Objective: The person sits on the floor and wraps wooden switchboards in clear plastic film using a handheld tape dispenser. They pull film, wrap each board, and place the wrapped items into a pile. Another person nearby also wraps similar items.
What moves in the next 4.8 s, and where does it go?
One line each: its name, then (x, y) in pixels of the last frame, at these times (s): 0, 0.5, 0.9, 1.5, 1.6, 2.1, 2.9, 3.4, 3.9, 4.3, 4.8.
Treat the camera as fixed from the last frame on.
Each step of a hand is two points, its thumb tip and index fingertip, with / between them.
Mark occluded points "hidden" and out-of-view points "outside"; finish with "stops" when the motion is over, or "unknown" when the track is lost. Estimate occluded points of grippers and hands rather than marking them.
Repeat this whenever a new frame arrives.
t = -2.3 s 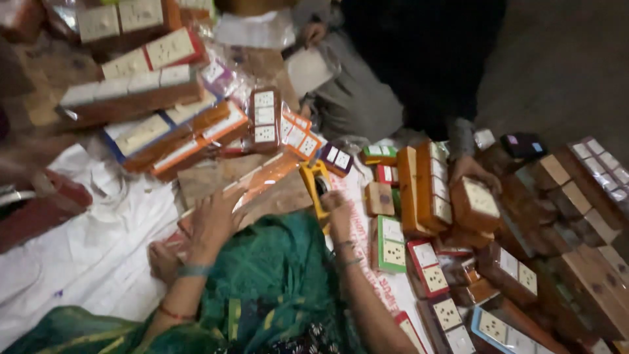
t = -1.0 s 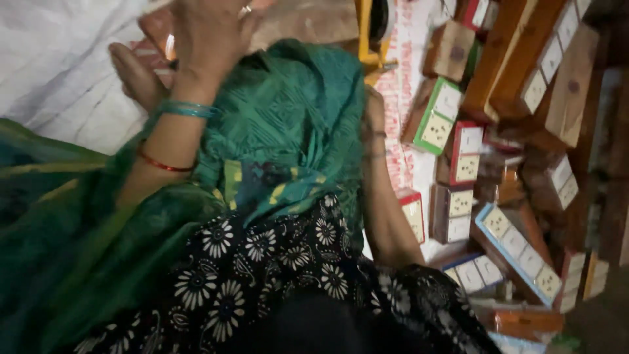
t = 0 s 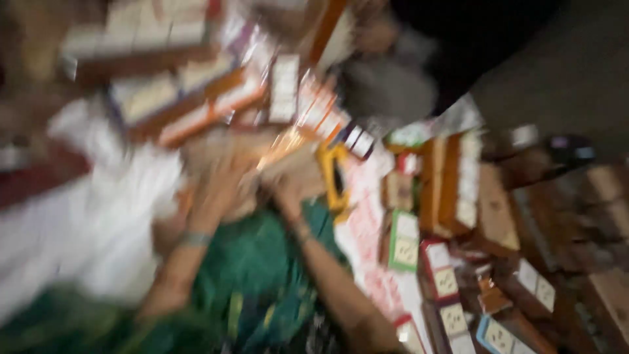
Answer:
long red-faced wooden switchboard: (251, 172) (254, 169) (265, 159) (266, 161) (264, 162) (266, 164) (277, 163) (271, 165) (267, 170) (262, 164) (261, 168)
left hand: (250, 180)/(253, 160) (220, 204)/(218, 174) (241, 194)/(239, 171) (241, 193)/(215, 157) (241, 194)/(215, 158) (241, 197)/(221, 163) (252, 196)/(252, 176) (248, 203)/(237, 171) (224, 214)/(213, 190) (222, 210)/(198, 175) (221, 210)/(196, 174)
right hand: (262, 179)/(270, 170) (311, 180)/(315, 173) (350, 186)/(348, 187) (356, 210)/(354, 216) (352, 212)/(348, 218) (476, 209)/(473, 208) (267, 190)/(276, 185) (249, 201)/(261, 189) (364, 188)/(366, 186) (346, 179)/(342, 183) (333, 216)/(332, 220)

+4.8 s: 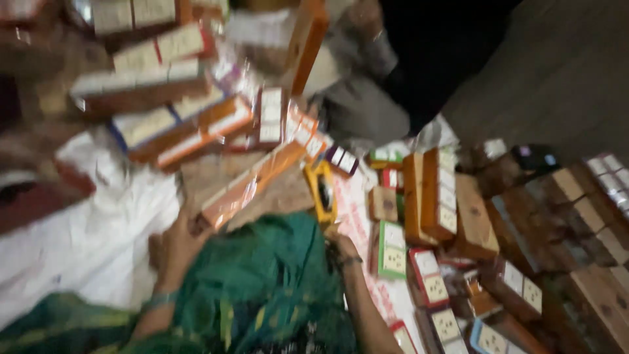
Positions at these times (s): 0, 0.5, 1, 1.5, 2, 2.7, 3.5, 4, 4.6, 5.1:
long red-faced wooden switchboard: (251, 185) (253, 191) (261, 186) (256, 183) (238, 189) (212, 198) (225, 196) (224, 191) (234, 188) (257, 192)
left hand: (213, 227)/(189, 193) (224, 227)/(196, 199) (229, 226)/(223, 209) (198, 227)/(194, 194) unknown
right hand: (323, 231)/(322, 235) (275, 213)/(273, 214) (236, 223)/(247, 217) (266, 218)/(272, 207) (339, 204)/(336, 205) (337, 232)/(334, 234) (287, 186)/(289, 185) (272, 187)/(286, 186) (264, 197)/(277, 188) (272, 186)/(265, 184)

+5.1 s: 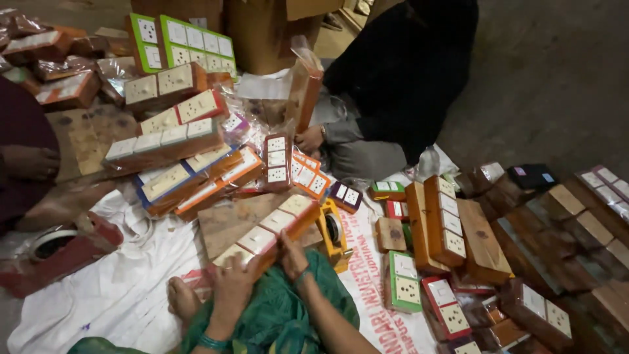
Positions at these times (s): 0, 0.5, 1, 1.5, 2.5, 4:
long red-faced wooden switchboard: (267, 234) (266, 239) (266, 239) (268, 240) (267, 240) outside
left hand: (248, 269)/(254, 248) outside/(294, 335) outside (239, 256)/(229, 239) (238, 258)/(229, 251) (215, 298)/(229, 271)
right hand: (281, 227)/(274, 226) (278, 233)/(283, 223) (279, 234)/(281, 226) (276, 233)/(280, 224) (275, 236)/(285, 227) outside

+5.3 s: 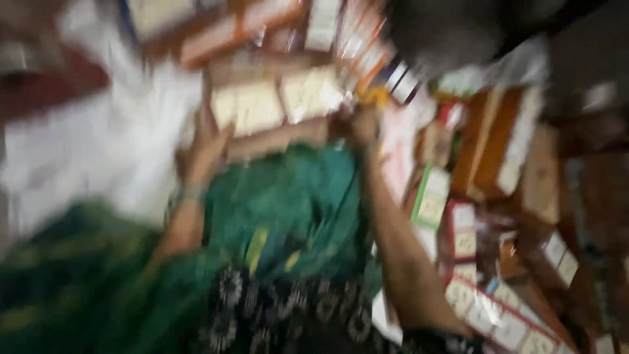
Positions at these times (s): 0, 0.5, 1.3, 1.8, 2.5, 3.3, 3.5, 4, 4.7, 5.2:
long orange wooden switchboard: (277, 106) (273, 117) (282, 117) (288, 119) (283, 118) (267, 110) (274, 112) (282, 111) (282, 106) (279, 107)
left hand: (237, 120)/(203, 95) (209, 108)/(201, 99) (205, 109)/(202, 105) (247, 135)/(234, 102) (199, 118)/(194, 105) (269, 128)/(273, 81) (278, 119)/(285, 81) (284, 113)/(278, 106) (278, 109)/(276, 86) (277, 92)/(277, 77)
right hand: (341, 109)/(353, 87) (347, 94)/(352, 83) (364, 92)/(368, 81) (359, 93)/(365, 83) (354, 85)/(368, 51) (346, 86)/(354, 57) (351, 83)/(358, 60) (361, 85)/(367, 65) (358, 80)/(365, 64) (364, 71)/(365, 64)

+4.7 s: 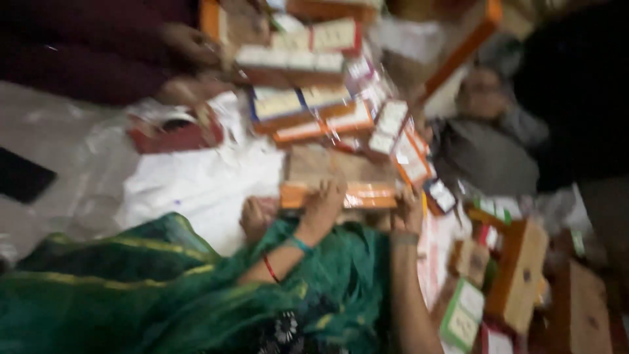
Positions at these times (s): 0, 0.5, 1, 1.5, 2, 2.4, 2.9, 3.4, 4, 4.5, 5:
long orange wooden switchboard: (339, 196) (336, 195) (323, 199) (330, 201) (332, 192) (336, 191) (315, 200) (288, 198) (326, 195) stops
left hand: (336, 197)/(339, 179) (339, 184)/(342, 173) (336, 197)/(335, 189) (335, 201)/(336, 196) (335, 208)/(335, 199) (335, 202)/(336, 193) (322, 209)/(325, 202) (315, 205)/(318, 204) (329, 205)/(332, 198) (347, 212)/(343, 185) (334, 202)/(333, 182)

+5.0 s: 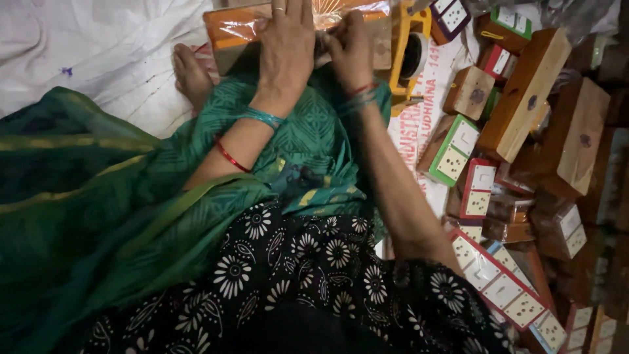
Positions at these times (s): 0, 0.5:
left hand: (307, 34)/outside (290, 34)/(280, 5)
right hand: (321, 24)/(337, 15) (330, 37)/(354, 14)

